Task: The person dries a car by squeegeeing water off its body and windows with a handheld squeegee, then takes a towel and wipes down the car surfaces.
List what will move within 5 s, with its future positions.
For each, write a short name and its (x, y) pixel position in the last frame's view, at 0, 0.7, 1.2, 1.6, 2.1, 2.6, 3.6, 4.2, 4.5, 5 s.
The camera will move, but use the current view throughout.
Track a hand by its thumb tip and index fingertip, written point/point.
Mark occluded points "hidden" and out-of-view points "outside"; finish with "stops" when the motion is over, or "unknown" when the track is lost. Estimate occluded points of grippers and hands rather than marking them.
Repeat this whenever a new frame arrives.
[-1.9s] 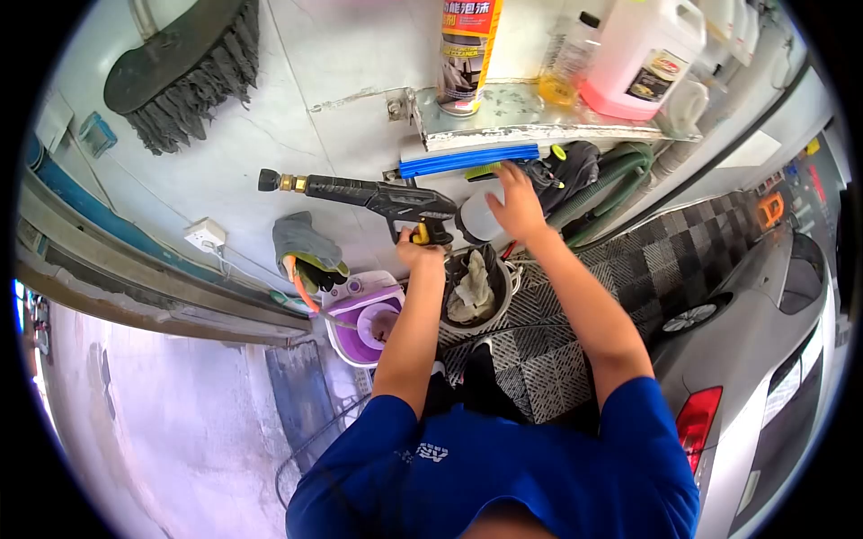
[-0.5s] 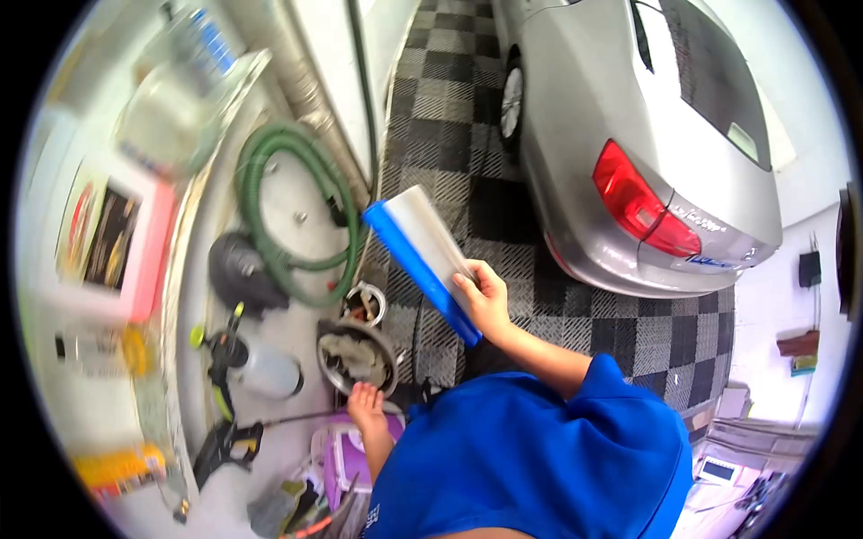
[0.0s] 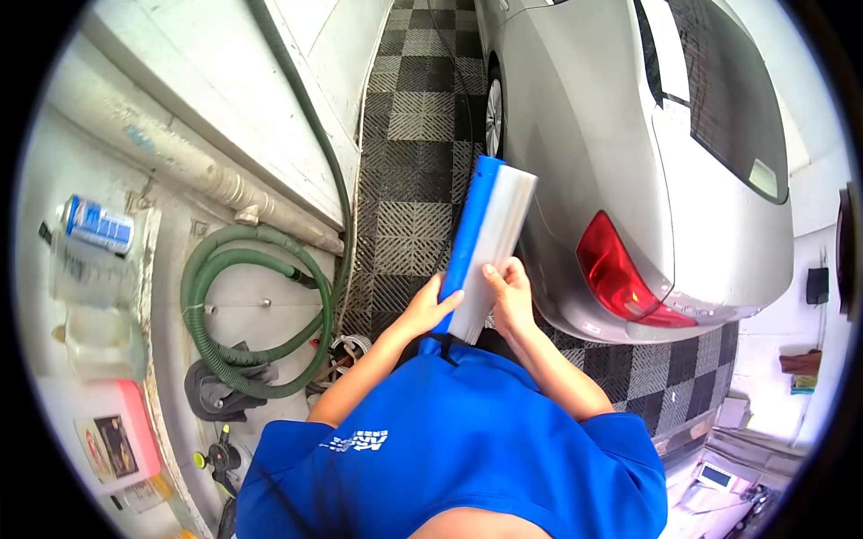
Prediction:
blue squeegee with white blade: (483, 243) (338, 91) outside outside outside outside outside outside outside (741, 19)
left hand: (462, 292)/(454, 272) (338, 97)/(334, 101) outside outside outside outside outside outside outside (722, 22)/(727, 27)
right hand: (486, 261)/(492, 263) (467, 109)/(478, 104) outside outside outside outside outside outside outside (637, 73)/(661, 88)

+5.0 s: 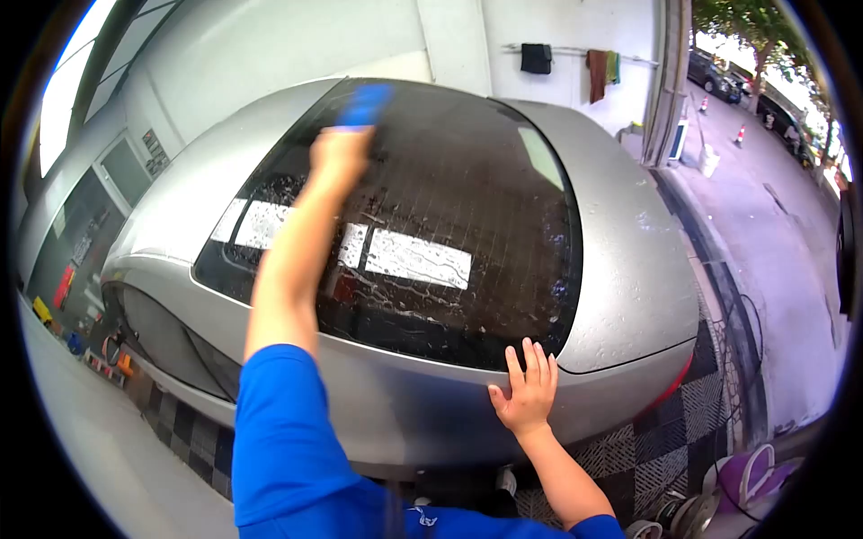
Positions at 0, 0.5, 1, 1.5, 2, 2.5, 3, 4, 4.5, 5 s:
blue squeegee with white blade: (361, 110) (228, 199) (592, 352) (643, 254) (612, 179) (707, 311) (662, 362) (523, 472) (469, 389) (398, 507)
left hand: (351, 150)/(358, 143) (242, 246)/(246, 214) (524, 415)/(536, 372) (506, 352)/(505, 315) (504, 354)/(494, 320) (510, 355)/(500, 321) (513, 359)/(499, 324) (510, 354)/(506, 326) (315, 470)/(300, 430) (167, 420)/(167, 402)
right hand: (489, 380)/(509, 347) (494, 376)/(513, 344) (580, 406)/(610, 363) (676, 289)/(672, 261) (633, 194)/(627, 176) (709, 340)/(711, 327) (674, 381)/(680, 368) (520, 473)/(524, 471) (485, 458)/(503, 445) (364, 485)/(392, 500)

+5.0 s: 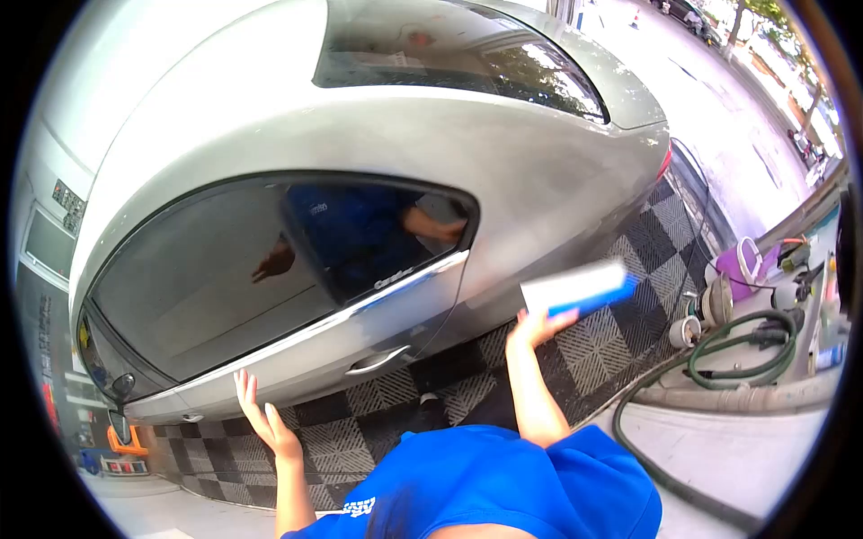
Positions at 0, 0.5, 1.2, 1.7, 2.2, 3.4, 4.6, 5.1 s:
blue squeegee with white blade: (580, 291) (517, 230) (98, 326) (242, 339) (392, 365) (227, 438) (120, 409) (202, 428)
left hand: (273, 397)/(258, 368) (269, 432)/(259, 406) (157, 442)/(150, 430) (154, 447)/(149, 436) (184, 395)/(191, 392) (136, 440)/(129, 438) (104, 389)/(96, 375) (103, 389)/(95, 376)
right hand: (539, 295)/(565, 297) (471, 282)/(510, 269) (125, 350)/(113, 350) (240, 363)/(248, 359) (369, 381)/(403, 381) (214, 429)/(220, 425) (132, 430)/(130, 426) (197, 427)/(205, 425)

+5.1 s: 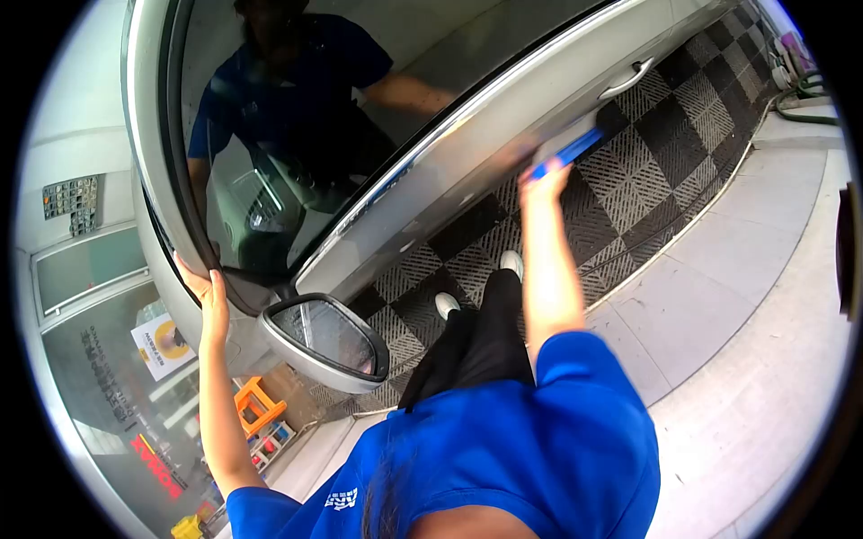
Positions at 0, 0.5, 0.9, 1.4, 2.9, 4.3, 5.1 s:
blue squeegee with white blade: (564, 150) (452, 208) (273, 402) (292, 392) (106, 135) (251, 335) (194, 365)
left hand: (214, 265)/(175, 250) (213, 263)/(181, 236) (214, 368)/(210, 349) (251, 403)/(253, 391) (124, 171)/(118, 152) (282, 353)/(261, 358) (218, 378)/(206, 379)
right hand: (551, 155)/(561, 144) (412, 240)/(439, 220) (284, 402)/(284, 407) (333, 433)/(309, 427) (151, 189)/(135, 175) (187, 307)/(172, 302) (195, 334)/(192, 318)

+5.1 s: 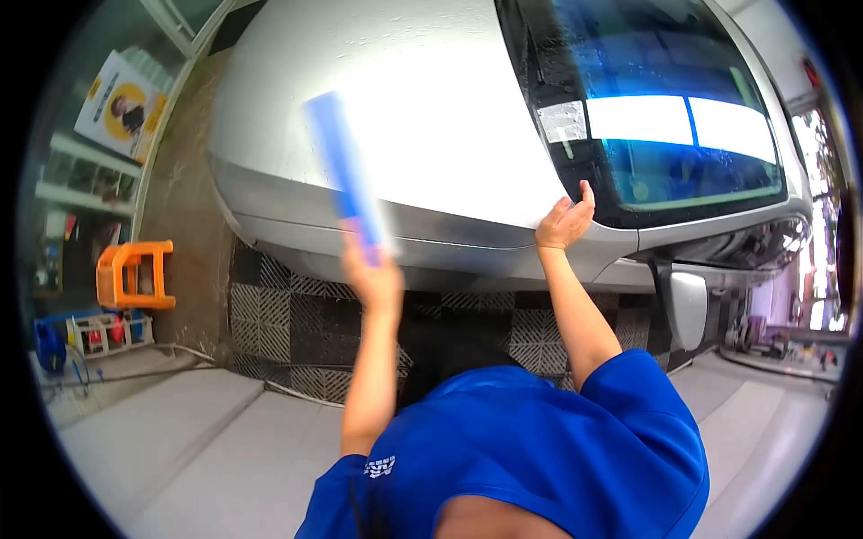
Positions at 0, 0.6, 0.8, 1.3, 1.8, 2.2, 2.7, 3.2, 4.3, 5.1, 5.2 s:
blue squeegee with white blade: (347, 175) (193, 176) (442, 89) (190, 116) (344, 9) outside outside (199, 161) (219, 107) (196, 39) (206, 23)
left hand: (380, 242)/(345, 219) (205, 192)/(191, 186) (402, 147)/(408, 112) (194, 124)/(185, 123) (323, 39)/(326, 17) (303, 17)/(298, 0) outside (205, 175)/(201, 174) (211, 130)/(207, 130) (178, 62)/(181, 51) (184, 49)/(190, 31)
right hand: (565, 190)/(586, 179) (572, 193)/(587, 185) (521, 138)/(548, 137) (437, 108)/(474, 99) (446, 116)/(478, 104) (438, 109)/(472, 96) (438, 111)/(472, 96) (453, 112)/(484, 102) (237, 119)/(246, 95) (201, 59)/(207, 58) (190, 42)/(198, 41)

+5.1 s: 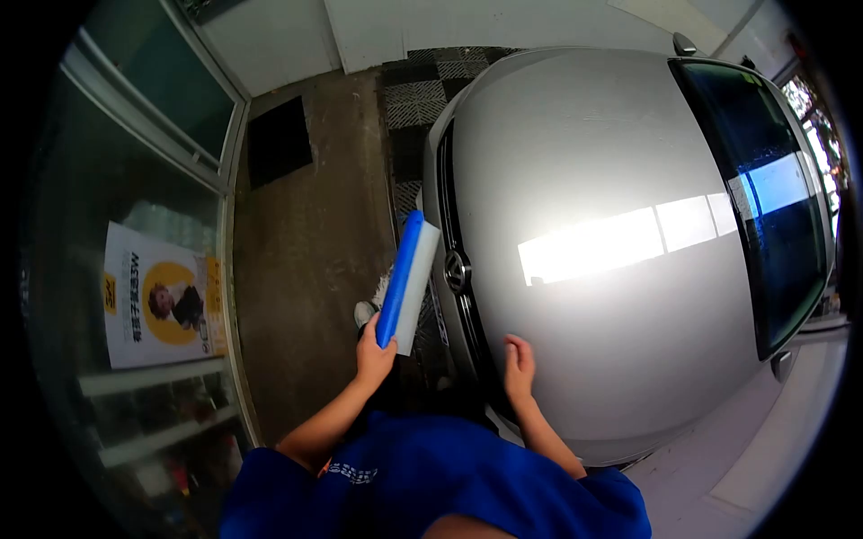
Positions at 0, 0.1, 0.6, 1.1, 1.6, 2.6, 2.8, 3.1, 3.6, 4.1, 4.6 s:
blue squeegee with white blade: (407, 283) (431, 255) (564, 278) (494, 33) (537, 26) (687, 131) (708, 179) (672, 70) (632, 43) (615, 21) (501, 46)
left hand: (402, 337)/(383, 310) (414, 318)/(400, 276) (377, 102)/(395, 73) (376, 24)/(388, 18) outside outside outside outside outside outside outside/(556, 6)
right hand: (486, 338)/(486, 329) (414, 299)/(423, 290) (514, 272)/(546, 292) (475, 59)/(492, 45) (514, 42)/(530, 34) (656, 126)/(671, 125) (685, 172)/(699, 178) (646, 71)/(656, 61) (614, 45)/(624, 39) (592, 21)/(602, 20) (498, 35)/(492, 36)

